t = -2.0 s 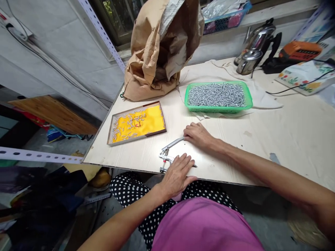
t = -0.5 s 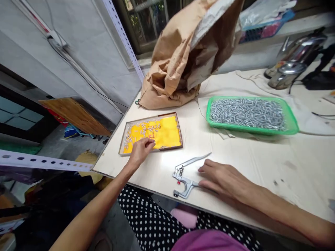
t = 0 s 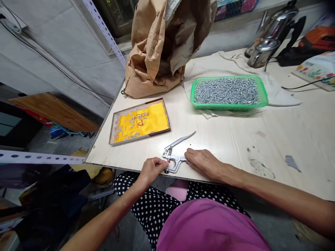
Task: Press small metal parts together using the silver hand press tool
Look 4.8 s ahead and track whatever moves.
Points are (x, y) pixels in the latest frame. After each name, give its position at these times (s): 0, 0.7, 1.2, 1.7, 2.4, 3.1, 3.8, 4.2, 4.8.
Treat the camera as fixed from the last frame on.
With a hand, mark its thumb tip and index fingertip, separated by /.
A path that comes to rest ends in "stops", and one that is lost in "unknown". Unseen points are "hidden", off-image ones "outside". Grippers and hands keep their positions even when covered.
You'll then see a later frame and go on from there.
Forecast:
silver hand press tool: (176, 158) (178, 159) (178, 159) (180, 158) (187, 150) (175, 148) (174, 157) (175, 151) (175, 151)
small metal part: (167, 165) (170, 166) (169, 168) hidden hidden hidden hidden (181, 102) hidden
left hand: (169, 164)/(168, 167) (175, 168)/(166, 171) (175, 168)/(167, 171) (177, 162)/(175, 158) (196, 153)/(192, 147) (194, 154)/(195, 144) (203, 172)/(196, 163) (147, 138)/(151, 138) (130, 128)/(131, 130)
right hand: (189, 160)/(189, 162) (189, 162)/(189, 161) (189, 161)/(182, 141) (191, 159)/(184, 150) (193, 153)/(196, 148) (192, 144)/(190, 136) (168, 160)/(171, 160) (183, 106)/(180, 106) (189, 111)/(188, 113)

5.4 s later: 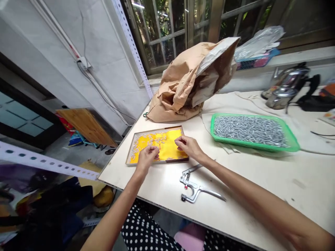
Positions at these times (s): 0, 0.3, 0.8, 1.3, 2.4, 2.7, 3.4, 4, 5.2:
silver hand press tool: (195, 185) (195, 185) (197, 184) (200, 187) (201, 195) (206, 193) (213, 183) (199, 185) (201, 191)
small metal part: (159, 149) (174, 168) (188, 189) (190, 193) (190, 204) hidden hidden hidden hidden
left hand: (162, 148)/(158, 150) (176, 171)/(174, 169) (190, 190)/(187, 192) (194, 194)/(188, 196) (195, 206)/(189, 209) (207, 203)/(205, 187) (222, 189)/(214, 186) (228, 209)/(228, 189) (149, 153)/(149, 157)
right hand: (176, 141)/(176, 143) (202, 161)/(201, 164) (213, 190)/(213, 195) (218, 191)/(215, 197) (215, 203)/(213, 182) (216, 201)/(216, 189) (218, 186)/(221, 188) (220, 175)/(219, 172) (236, 121)/(233, 120)

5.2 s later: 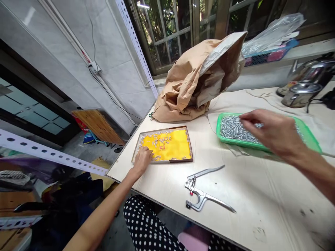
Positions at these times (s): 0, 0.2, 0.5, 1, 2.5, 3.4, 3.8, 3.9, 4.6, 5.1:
silver hand press tool: (202, 192) (202, 192) (204, 193) (205, 193) (205, 196) (207, 192) (213, 186) (212, 185) (197, 183) (195, 188)
small metal part: hidden hidden (165, 158) (192, 195) (192, 202) hidden hidden hidden hidden hidden
left hand: (152, 153)/(153, 156) (154, 153)/(153, 159) (165, 160)/(164, 161) (193, 195)/(189, 197) (199, 205)/(188, 207) (210, 200)/(212, 180) (220, 194)/(221, 184) (220, 191)/(219, 185) (223, 202)/(225, 186) (232, 220)/(230, 203)
right hand: (241, 122)/(238, 121) (250, 130)/(247, 125) (218, 199)/(217, 198) (220, 199)/(217, 201) (216, 207)/(208, 174) (223, 207)/(214, 178) (223, 196)/(221, 185) (222, 192)/(222, 187) (220, 176)/(219, 171) (196, 185)/(195, 184)

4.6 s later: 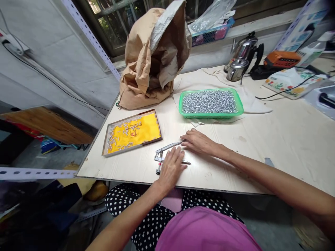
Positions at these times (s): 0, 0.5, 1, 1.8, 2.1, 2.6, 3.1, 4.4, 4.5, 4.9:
silver hand press tool: (164, 157) (164, 162) (164, 169) (164, 161) (164, 161) (164, 161) (164, 161) (166, 160) stops
small metal part: hidden hidden hidden hidden hidden (134, 135) (135, 138) (154, 167) (155, 165) (158, 167)
left hand: (184, 165)/(185, 153) (190, 175)/(189, 164) (189, 177)/(187, 171) (125, 133)/(124, 137) (126, 135)/(124, 137) (138, 135)/(136, 137) (136, 137)/(134, 140) (158, 167)/(156, 169) (157, 165)/(155, 167) (162, 164)/(156, 171)
right hand: (182, 146)/(182, 143) (164, 159)/(163, 159) (156, 167)/(158, 169) (195, 86)/(193, 85) (172, 117)/(170, 118) (133, 133)/(136, 136) (134, 134)/(136, 138) (172, 172)/(168, 163) (180, 167)/(176, 162) (185, 163)/(182, 166)

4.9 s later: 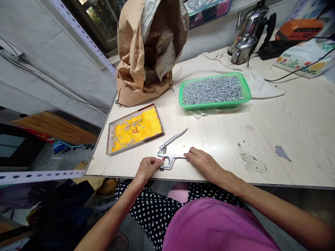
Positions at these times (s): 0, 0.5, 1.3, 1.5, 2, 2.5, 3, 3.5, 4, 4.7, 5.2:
silver hand press tool: (171, 155) (171, 158) (171, 161) (172, 159) (177, 152) (174, 148) (168, 157) (167, 165) (172, 160) stops
small metal part: (162, 162) (163, 166) (163, 170) hidden hidden hidden hidden hidden (200, 71) hidden hidden
left hand: (165, 160)/(160, 167) (169, 166)/(160, 171) (166, 167)/(159, 175) (173, 166)/(170, 159) (182, 158)/(181, 150) (180, 156)/(178, 145) (198, 174)/(192, 157) (200, 179)/(192, 164) (141, 128)/(145, 128) (152, 153)/(154, 154) (151, 161)/(154, 162)
right hand: (189, 157)/(187, 160) (187, 163)/(183, 151) (186, 162)/(176, 148) (186, 162)/(175, 149) (186, 156)/(187, 151) (183, 152)/(182, 143) (178, 135)/(178, 134) (152, 166)/(155, 166) (200, 71)/(198, 74) (179, 163)/(180, 162) (182, 159)/(183, 161)

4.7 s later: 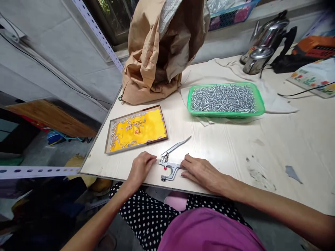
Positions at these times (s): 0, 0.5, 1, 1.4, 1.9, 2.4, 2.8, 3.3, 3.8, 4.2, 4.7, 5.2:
silver hand press tool: (174, 165) (173, 164) (173, 164) (173, 164) (172, 164) (173, 165) (172, 165) (173, 163) (181, 159) (182, 159) (171, 161) (169, 169)
small metal part: (158, 159) (153, 163) (158, 164) (162, 168) (166, 171) (166, 172) (166, 173) hidden hidden hidden hidden hidden
left hand: (154, 158)/(156, 159) (153, 166)/(155, 167) (157, 169)/(160, 167) (164, 167)/(161, 169) (170, 170)/(165, 173) (170, 172)/(165, 175) (171, 172)/(165, 176) (174, 170)/(172, 161) (188, 168)/(189, 155) (189, 161)/(186, 159) (198, 184)/(198, 170) (201, 194)/(197, 184)
right hand: (183, 172)/(184, 171) (186, 168)/(186, 169) (188, 165)/(186, 168) (188, 165)/(185, 168) (189, 165)/(185, 168) (187, 173)/(183, 156) (187, 170)/(180, 144) (188, 167)/(179, 151) (192, 167)/(192, 159) (191, 159)/(191, 161) (191, 143)/(191, 143) (159, 174)/(162, 175)

